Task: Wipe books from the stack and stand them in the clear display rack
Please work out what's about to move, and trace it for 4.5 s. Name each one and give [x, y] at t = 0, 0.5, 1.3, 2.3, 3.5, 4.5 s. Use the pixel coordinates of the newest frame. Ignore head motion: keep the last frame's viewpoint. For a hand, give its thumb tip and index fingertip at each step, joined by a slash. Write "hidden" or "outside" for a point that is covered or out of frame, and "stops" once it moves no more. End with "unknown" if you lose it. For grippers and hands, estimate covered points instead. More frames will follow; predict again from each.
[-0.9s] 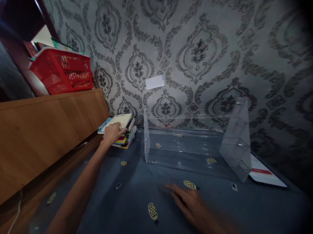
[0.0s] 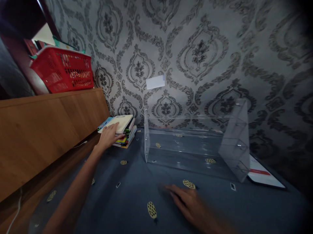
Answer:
cream and green paperback book: [120, 123] [120, 123] [117, 135] [127, 184] [127, 189] [169, 206]
left hand: [123, 134]/[119, 124] [118, 128]/[117, 129] [112, 149]/[119, 137] [133, 200]/[136, 184] [144, 158]/[144, 152] [140, 183]/[140, 178]
right hand: [172, 194]/[163, 188] [172, 193]/[163, 190] [171, 193]/[163, 193] [197, 187]/[187, 178] [233, 179]/[243, 164] [209, 210]/[194, 197]

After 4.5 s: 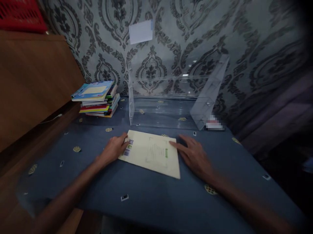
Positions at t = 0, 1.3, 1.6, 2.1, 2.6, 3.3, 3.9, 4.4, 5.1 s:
cream and green paperback book: [151, 153] [159, 150] [159, 150] [159, 150] [158, 150] [158, 150] [155, 149] [155, 149] [157, 147]
left hand: [127, 142]/[127, 138] [151, 145]/[153, 137] [161, 167]/[169, 159] [162, 171]/[172, 162] [151, 149]/[152, 138] [145, 141]/[147, 133] [144, 141]/[146, 134] [144, 141]/[146, 137] [142, 140]/[145, 136]
right hand: [179, 149]/[169, 144] [177, 146]/[175, 137] [178, 146]/[175, 137] [180, 147]/[173, 141] [181, 146]/[174, 141] [180, 147]/[173, 142] [166, 163]/[159, 159] [172, 153]/[166, 147] [172, 151]/[167, 145]

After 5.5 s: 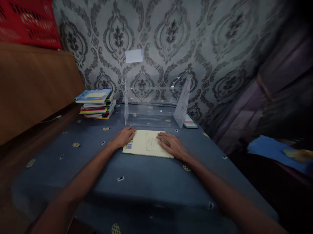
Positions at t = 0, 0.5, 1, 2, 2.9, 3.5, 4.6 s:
cream and green paperback book: [148, 143] [148, 143] [149, 142] [150, 141] [149, 133] [162, 120] [151, 148]
left hand: [134, 134]/[137, 132] [133, 132]/[136, 132] [148, 154]/[146, 139] [149, 151]/[154, 145] [143, 135]/[145, 136] [147, 114]/[146, 121] [141, 131]/[144, 129]
right hand: [159, 142]/[155, 139] [160, 143]/[157, 138] [165, 140]/[162, 134] [166, 139]/[161, 134] [171, 134]/[165, 136] [172, 133]/[169, 134] [165, 136]/[170, 145]

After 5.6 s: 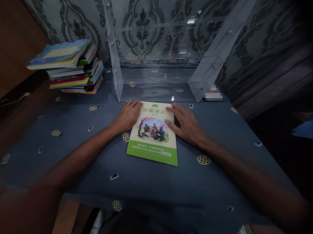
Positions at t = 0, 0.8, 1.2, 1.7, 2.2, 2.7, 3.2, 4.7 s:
left hand: [140, 109]/[144, 107] [139, 109]/[144, 107] [132, 106]/[139, 103] [134, 108]/[139, 105] [139, 108]/[142, 106] [164, 106]/[166, 105] [173, 143]/[177, 140] [136, 114]/[140, 110]
right hand: [166, 121]/[165, 108] [165, 159]/[160, 126] [153, 123]/[153, 110] [155, 114]/[157, 105] [168, 109]/[161, 103] [172, 104]/[164, 99] [172, 104]/[165, 100] [181, 153]/[168, 144]

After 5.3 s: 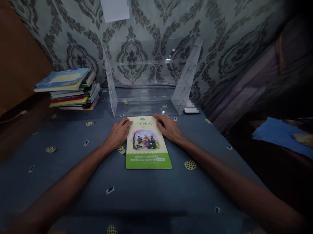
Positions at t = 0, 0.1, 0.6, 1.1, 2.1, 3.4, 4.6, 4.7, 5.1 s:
cream and green paperback book: [146, 141] [146, 140] [146, 141] [134, 147] [126, 145] [127, 145] [127, 147] [127, 146] [125, 142]
left hand: [129, 127]/[133, 123] [129, 127]/[133, 123] [128, 126]/[133, 123] [147, 136]/[140, 125] [147, 143]/[145, 137] [146, 140]/[144, 140] [131, 142]/[132, 133] [131, 141]/[130, 133] [130, 138]/[128, 130]
right hand: [158, 122]/[152, 117] [157, 122]/[152, 116] [160, 125]/[156, 119] [163, 123]/[158, 119] [159, 125]/[154, 123] [160, 127]/[155, 123] [152, 128]/[147, 130] [150, 127]/[144, 128] [141, 122]/[136, 120]

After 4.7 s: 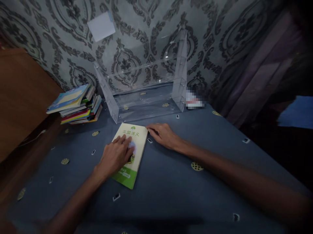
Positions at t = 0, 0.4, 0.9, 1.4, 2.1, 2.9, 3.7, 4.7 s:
cream and green paperback book: [129, 152] [127, 148] [126, 148] [125, 147] stops
left hand: [132, 147]/[131, 139] [131, 144]/[129, 136] [131, 147]/[130, 138] [133, 177]/[138, 157] [135, 171]/[139, 159] [134, 170]/[140, 159] [120, 148]/[120, 140] [116, 144]/[117, 133]
right hand: [149, 130]/[144, 132] [141, 126]/[136, 125] [140, 127]/[134, 125] [147, 154]/[139, 150] [147, 154]/[138, 152] [147, 154]/[138, 152] [144, 166]/[137, 167] [145, 154]/[137, 147]

